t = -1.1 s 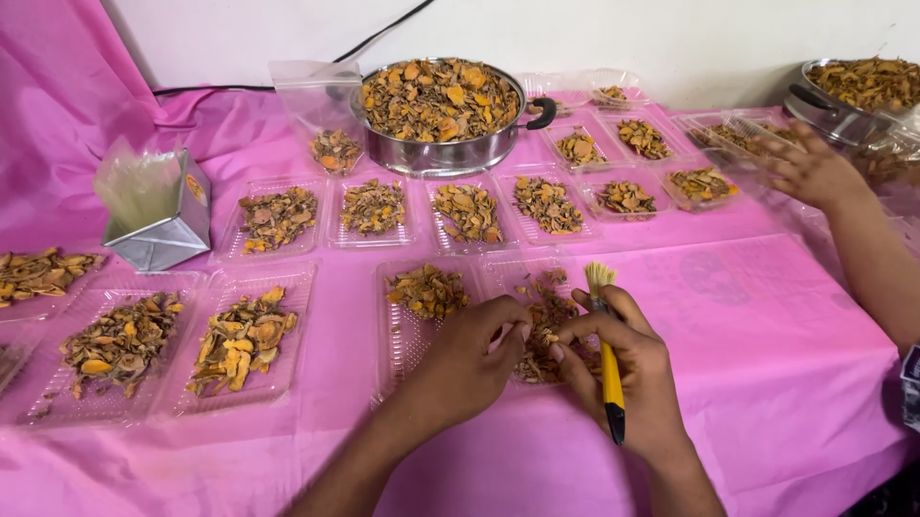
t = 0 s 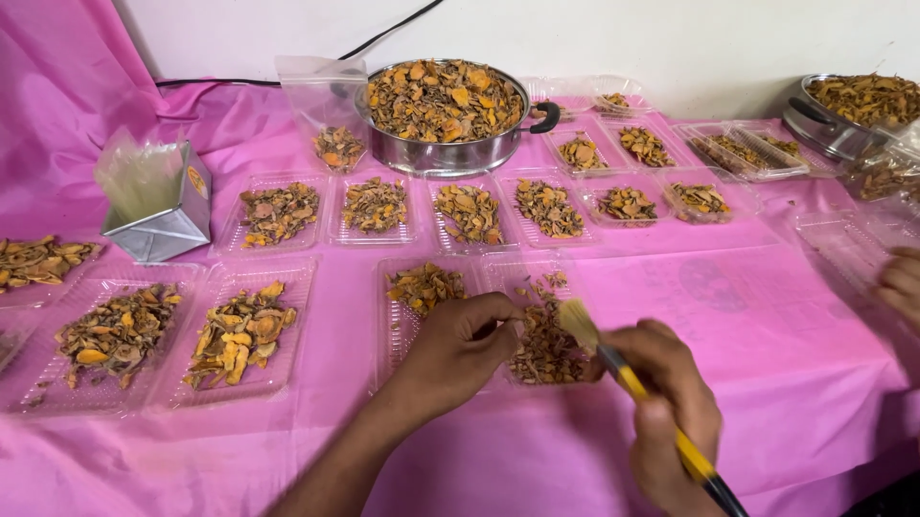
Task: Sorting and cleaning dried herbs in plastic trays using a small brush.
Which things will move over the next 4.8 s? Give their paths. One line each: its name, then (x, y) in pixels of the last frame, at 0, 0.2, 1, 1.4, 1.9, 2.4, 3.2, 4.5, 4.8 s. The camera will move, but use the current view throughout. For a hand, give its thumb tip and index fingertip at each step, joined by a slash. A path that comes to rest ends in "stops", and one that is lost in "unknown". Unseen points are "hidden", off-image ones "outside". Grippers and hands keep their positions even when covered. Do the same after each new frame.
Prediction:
small yellow-handled brush: (647, 402) (604, 414) (614, 407) (579, 364) (592, 366) (651, 408) (705, 383) (599, 303) (594, 317)
small dried herb sliver: (512, 320) (508, 319) (511, 317) (538, 330) (542, 331) (519, 325) hidden hidden hidden
left hand: (516, 332)/(516, 348) (514, 330)/(525, 345) (504, 326)/(513, 338) (533, 334)/(531, 352) (537, 341)/(534, 356) (516, 340)/(511, 351) (457, 286)/(442, 316) (522, 312)/(526, 322) (528, 316)/(536, 316)
right hand: (649, 403)/(608, 342) (599, 400)/(554, 375) (591, 363)/(556, 349) (541, 344)/(544, 326) (554, 346)/(552, 335) (618, 386)/(626, 359) (666, 336)/(666, 329) (562, 324)/(562, 315) (546, 324)/(555, 319)

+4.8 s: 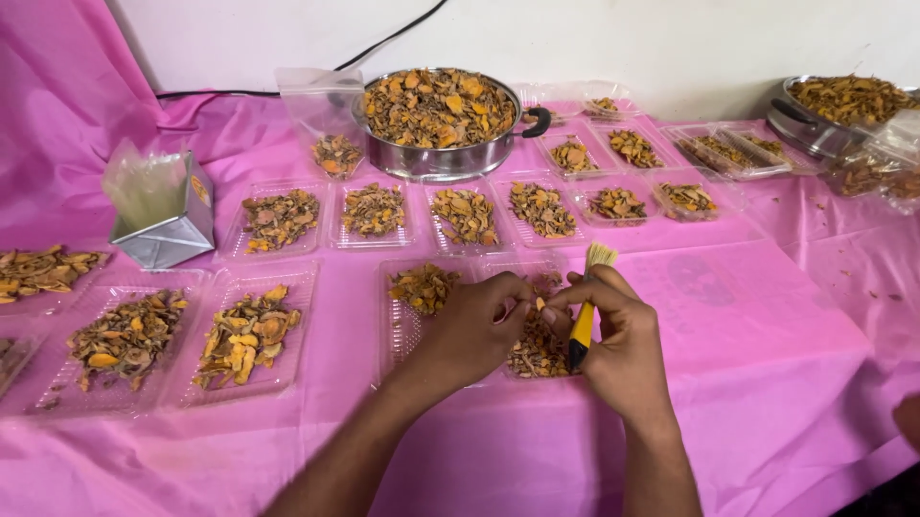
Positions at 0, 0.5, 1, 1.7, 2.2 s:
small yellow-handled brush: (588, 309) (585, 311) (578, 319) (595, 353) (602, 349)
small orange dried herb slice: (539, 303) (544, 302) (533, 306) (509, 279) (508, 279)
left hand: (525, 309)/(533, 309) (528, 310)/(542, 309) (524, 327)/(524, 322) (499, 296)/(500, 301) (498, 301)/(498, 304)
right hand: (543, 317)/(551, 312) (543, 314)/(551, 314) (543, 312)/(536, 306) (579, 336)/(572, 323) (581, 334)/(567, 335)

